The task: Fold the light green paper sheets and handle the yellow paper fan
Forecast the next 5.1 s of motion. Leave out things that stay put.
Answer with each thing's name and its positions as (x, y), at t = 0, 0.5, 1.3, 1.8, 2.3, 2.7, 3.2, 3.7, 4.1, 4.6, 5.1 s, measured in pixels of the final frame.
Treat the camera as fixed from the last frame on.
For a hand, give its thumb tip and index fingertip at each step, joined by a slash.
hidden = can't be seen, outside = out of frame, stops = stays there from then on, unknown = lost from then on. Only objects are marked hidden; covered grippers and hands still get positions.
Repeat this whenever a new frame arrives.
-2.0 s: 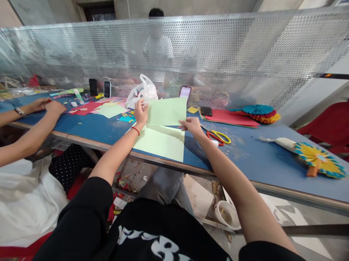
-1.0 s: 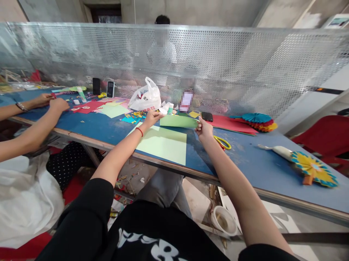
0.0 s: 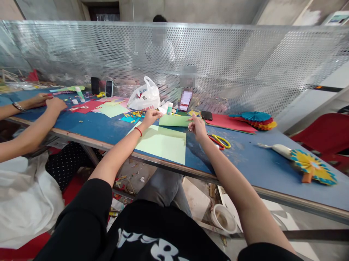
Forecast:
small light green paper sheet: (175, 120) (175, 118) (168, 127) (169, 129) (172, 133) (170, 133) (171, 133) (170, 133) (171, 133) (184, 116) (204, 109)
left hand: (162, 113)/(162, 113) (161, 110)/(160, 111) (170, 120)/(165, 123) (170, 126)/(168, 124) (174, 130)/(170, 130) (175, 130)/(171, 130) (171, 134)/(169, 134) (172, 132)/(168, 132) (173, 132)/(170, 131) (165, 125)/(164, 119) (163, 124)/(162, 121)
right hand: (192, 110)/(189, 121) (189, 114)/(187, 121) (172, 127)/(171, 125) (174, 125)/(175, 128) (174, 127)/(174, 127) (175, 129)/(175, 130) (172, 133)/(173, 135) (171, 135)/(174, 135) (173, 134)/(175, 133) (199, 113)/(200, 115) (216, 109)/(219, 112)

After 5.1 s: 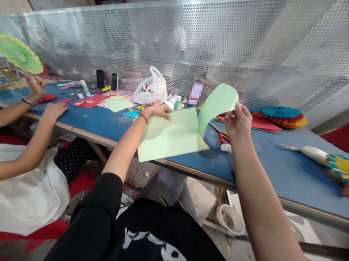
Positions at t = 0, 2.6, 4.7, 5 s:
small light green paper sheet: (217, 103) (186, 121) (186, 117) (181, 128)
large light green paper sheet: (171, 134) (181, 142) stops
left hand: (169, 120)/(168, 116) (175, 104)/(181, 114) (182, 111)/(173, 113) (178, 115)/(175, 114)
right hand: (232, 103)/(235, 107) (204, 112)/(207, 113) (206, 106)/(210, 113) (225, 100)/(219, 110)

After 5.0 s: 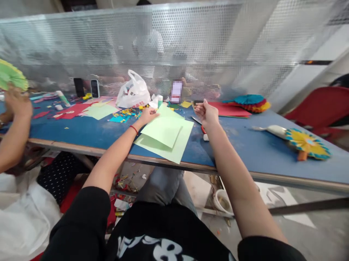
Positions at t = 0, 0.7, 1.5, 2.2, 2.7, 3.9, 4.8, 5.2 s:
small light green paper sheet: (164, 126) (168, 134) stops
yellow paper fan with blue trim: (308, 143) (315, 145) (162, 94) (161, 93) (165, 95) (125, 77) (123, 82) (119, 83)
left hand: (162, 114)/(160, 114) (167, 126)/(167, 117) (164, 108)/(168, 111) (161, 106)/(160, 107) (163, 109)/(161, 110) (131, 95)/(133, 95) (125, 98)/(126, 99) (123, 98)/(124, 99)
right hand: (200, 95)/(198, 105) (283, 135)/(305, 146) (166, 118)/(165, 120) (164, 119)/(164, 111) (165, 120)/(165, 124) (162, 117)/(165, 121) (163, 117)/(164, 116) (163, 119)/(164, 118)

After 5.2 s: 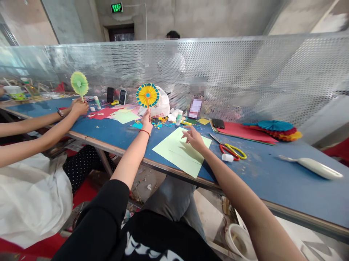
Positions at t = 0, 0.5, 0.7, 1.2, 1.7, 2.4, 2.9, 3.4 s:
yellow paper fan with blue trim: (148, 95) (148, 95) (148, 95) (163, 90) (192, 122) (185, 126) (178, 126) hidden
left hand: (147, 107)/(148, 108) (147, 108)/(148, 109) (148, 108)/(148, 109) (161, 107)/(163, 112) (178, 122)/(174, 125) (178, 121)/(179, 122) (168, 113)/(170, 114) unknown
right hand: (182, 131)/(182, 130) (193, 124)/(195, 136) (194, 123)/(197, 135) (190, 122)/(188, 130) (195, 123)/(195, 126) (185, 127)/(188, 128) (189, 123)/(187, 128) (197, 119)/(187, 128)

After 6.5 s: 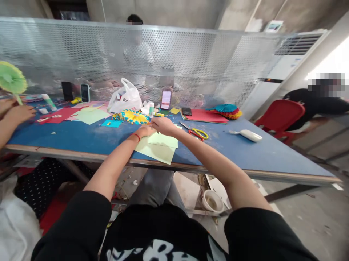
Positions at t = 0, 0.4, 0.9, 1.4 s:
yellow paper fan with blue trim: (134, 117) (158, 98) (151, 112) (115, 119)
right hand: (149, 124)/(151, 127) (166, 117)/(166, 118) (164, 123)/(164, 122) (141, 122)/(143, 118)

